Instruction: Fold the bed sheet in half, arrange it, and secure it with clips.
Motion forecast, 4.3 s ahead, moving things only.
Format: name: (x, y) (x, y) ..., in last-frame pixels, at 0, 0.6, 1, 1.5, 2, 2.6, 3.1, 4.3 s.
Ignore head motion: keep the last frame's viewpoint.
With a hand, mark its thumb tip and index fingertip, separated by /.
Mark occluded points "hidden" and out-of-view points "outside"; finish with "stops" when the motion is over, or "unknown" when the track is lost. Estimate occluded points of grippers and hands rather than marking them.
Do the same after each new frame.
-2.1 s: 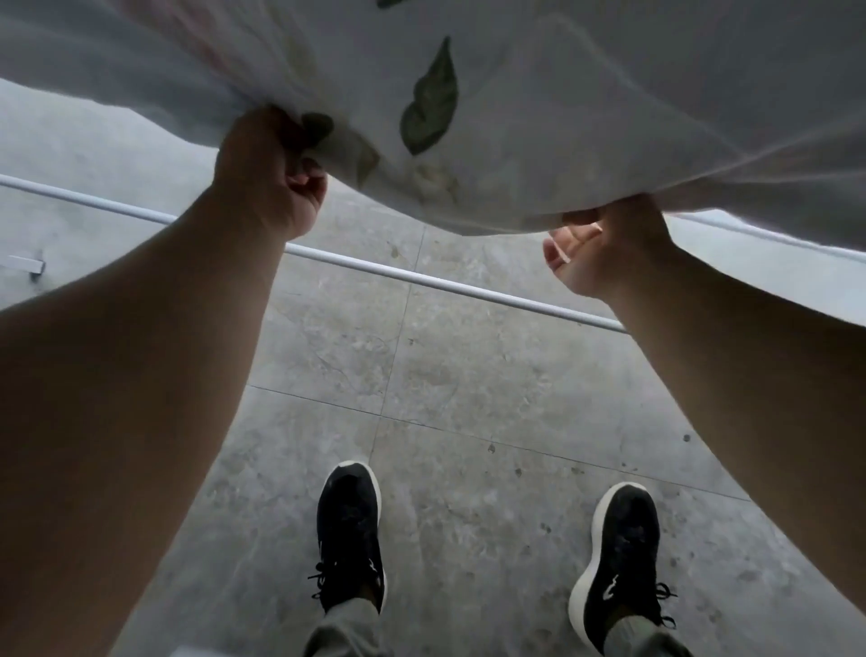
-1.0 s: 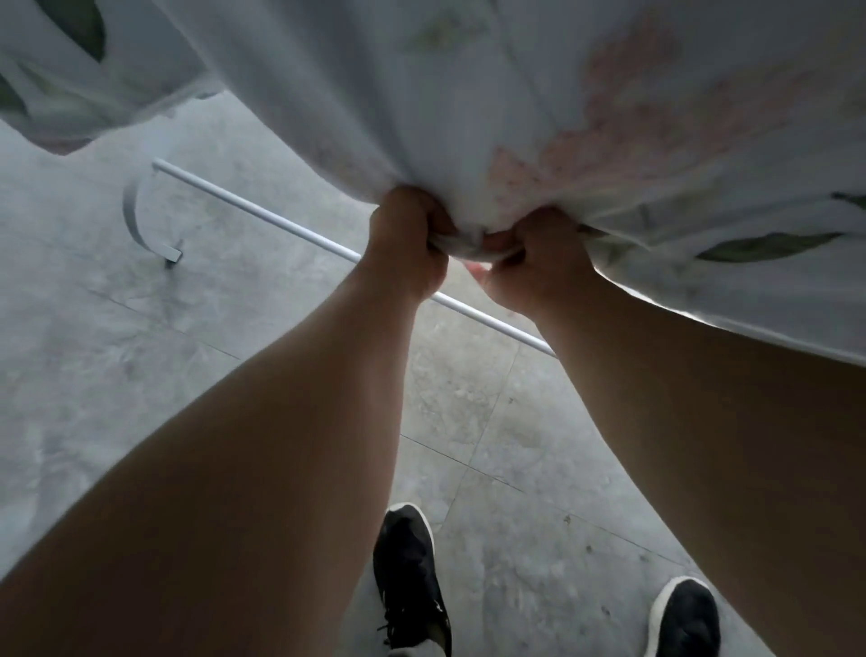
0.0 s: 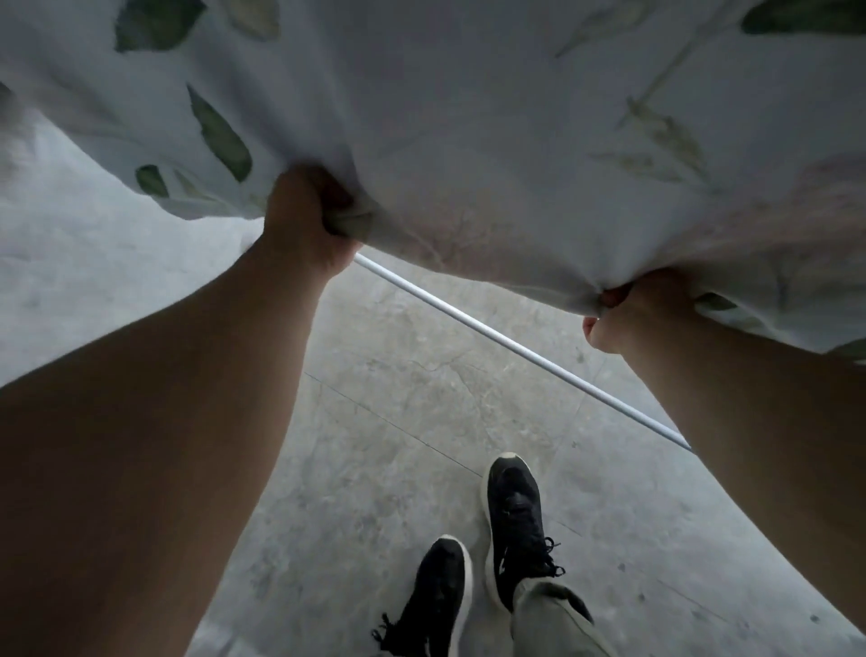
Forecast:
white floral bed sheet: (474, 129) (452, 140) (418, 110) (408, 90) (380, 74) (402, 73) (389, 26) hidden
left hand: (355, 203)/(349, 181) (324, 205)/(312, 176) (229, 118)/(209, 102) (234, 142)/(222, 134) (132, 108)/(91, 97) (219, 171)/(223, 139) (121, 150)/(123, 157) unknown
right hand: (635, 261)/(630, 257) (394, 260)/(392, 235) (409, 213)/(398, 200) (274, 172)/(287, 153) (278, 180)/(292, 160) (266, 158)/(254, 141) (184, 143)/(232, 162) unknown

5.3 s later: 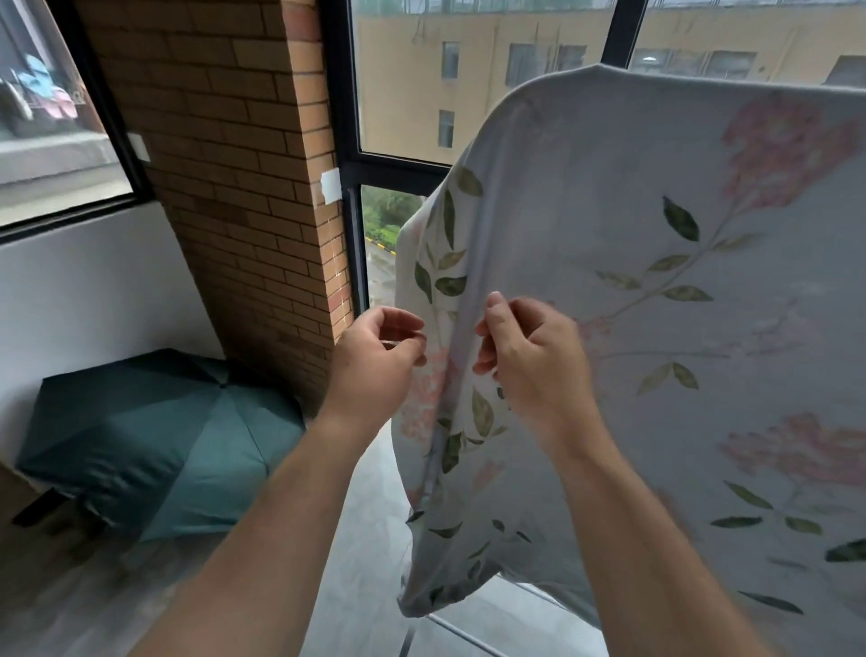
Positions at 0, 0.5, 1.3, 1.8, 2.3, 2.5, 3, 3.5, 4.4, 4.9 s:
white floral bed sheet: (663, 325) (663, 325) (663, 325) (663, 325) (568, 320) (571, 322) (541, 397) (585, 373) (615, 363) (645, 347)
left hand: (416, 335)/(419, 325) (339, 301)/(347, 291) (344, 260)/(350, 256) (389, 248)/(398, 244) (396, 231)/(417, 238) (378, 225)/(388, 213) (419, 195)/(419, 197) (425, 185)/(428, 119) (462, 160)/(452, 144) (455, 113)/(485, 117)
right hand: (493, 295)/(478, 337) (359, 313)/(354, 311) (352, 261)/(362, 260) (353, 278)/(367, 271) (376, 248)/(384, 251) (388, 237)/(384, 246) (373, 243)/(369, 220) (385, 242)/(403, 211) (431, 167)/(434, 124) (432, 149)/(440, 120)

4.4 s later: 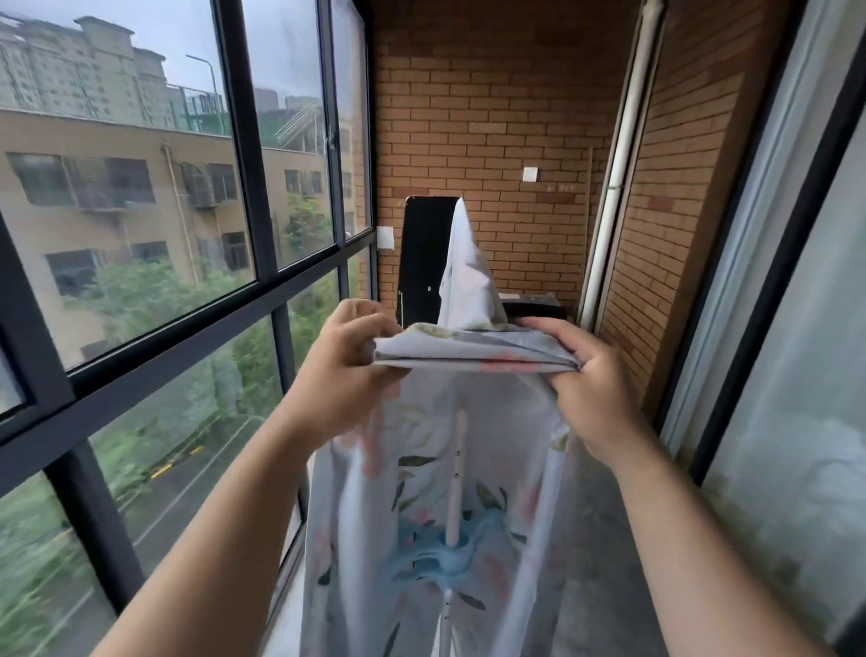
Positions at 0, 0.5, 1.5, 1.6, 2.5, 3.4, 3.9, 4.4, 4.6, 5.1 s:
white floral bed sheet: (453, 400) (461, 368) (455, 336) (456, 334) (454, 337) (450, 322) (449, 329) (459, 333) (461, 336) (445, 348)
left hand: (406, 368)/(413, 357) (453, 314)/(462, 302) (445, 220)/(462, 254) (449, 217)/(471, 254) (479, 220)/(474, 230) (460, 220)/(460, 231) unknown
right hand: (526, 358)/(513, 324) (520, 345)/(521, 316) (484, 248)/(481, 243) (485, 252)/(480, 243) (480, 243)/(477, 243) (473, 238)/(465, 251) (488, 275)/(477, 267) (467, 291)/(477, 281) (483, 290)/(490, 289) (474, 353)/(479, 323)

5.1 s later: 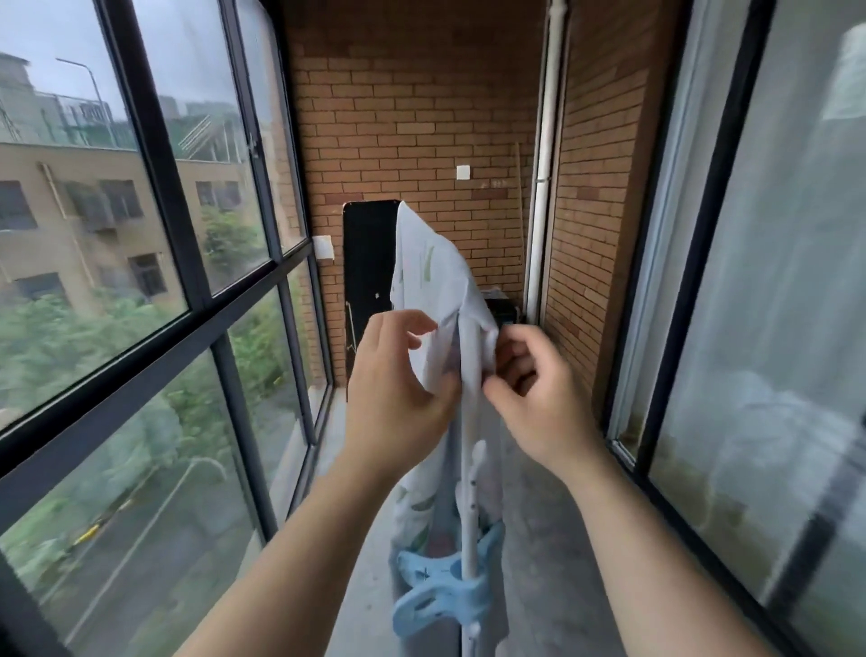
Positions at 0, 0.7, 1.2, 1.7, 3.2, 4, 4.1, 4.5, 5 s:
white floral bed sheet: (447, 373) (450, 360) (467, 353) (465, 361) (456, 400) (453, 431) (452, 427) (445, 424) (441, 430)
left hand: (453, 363)/(431, 328) (407, 331)/(416, 306) (412, 311)/(428, 257) (446, 300)/(456, 256) (391, 357)/(400, 377) (362, 483)/(371, 492) (356, 490)/(365, 502) (345, 533)/(358, 522) (364, 562)/(366, 573)
right hand: (483, 375)/(485, 342) (501, 332)/(505, 300) (507, 301)/(507, 279) (505, 300)/(478, 288) (511, 371)/(520, 383) (539, 456)/(538, 458) (543, 456)/(547, 458) (546, 485)/(540, 485) (529, 519)/(537, 534)

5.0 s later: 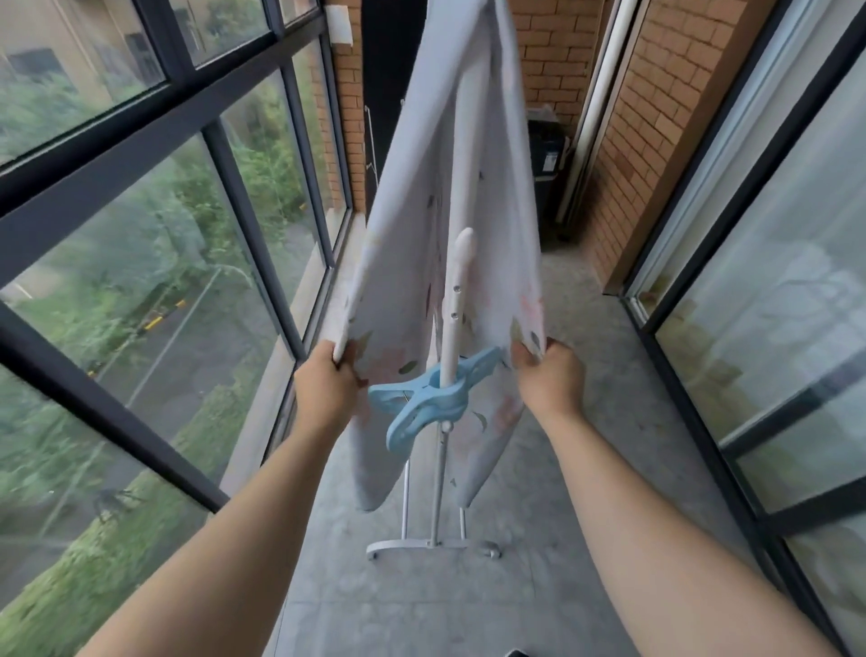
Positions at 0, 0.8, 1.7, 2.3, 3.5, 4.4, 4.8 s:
white floral bed sheet: (440, 244) (431, 246) (440, 280) (442, 356) (455, 394) (449, 399) (453, 401)
left hand: (345, 359)/(347, 369) (358, 368)/(368, 392) (417, 441)/(409, 447) (417, 493)/(419, 507) (421, 534)/(423, 523) (421, 536)/(428, 521) (428, 530)/(429, 520)
right hand: (518, 343)/(524, 358) (527, 392)/(522, 392) (487, 433)/(492, 447) (454, 481)/(454, 484) (477, 514)/(481, 502) (451, 537)/(442, 532) (452, 536)/(442, 534)

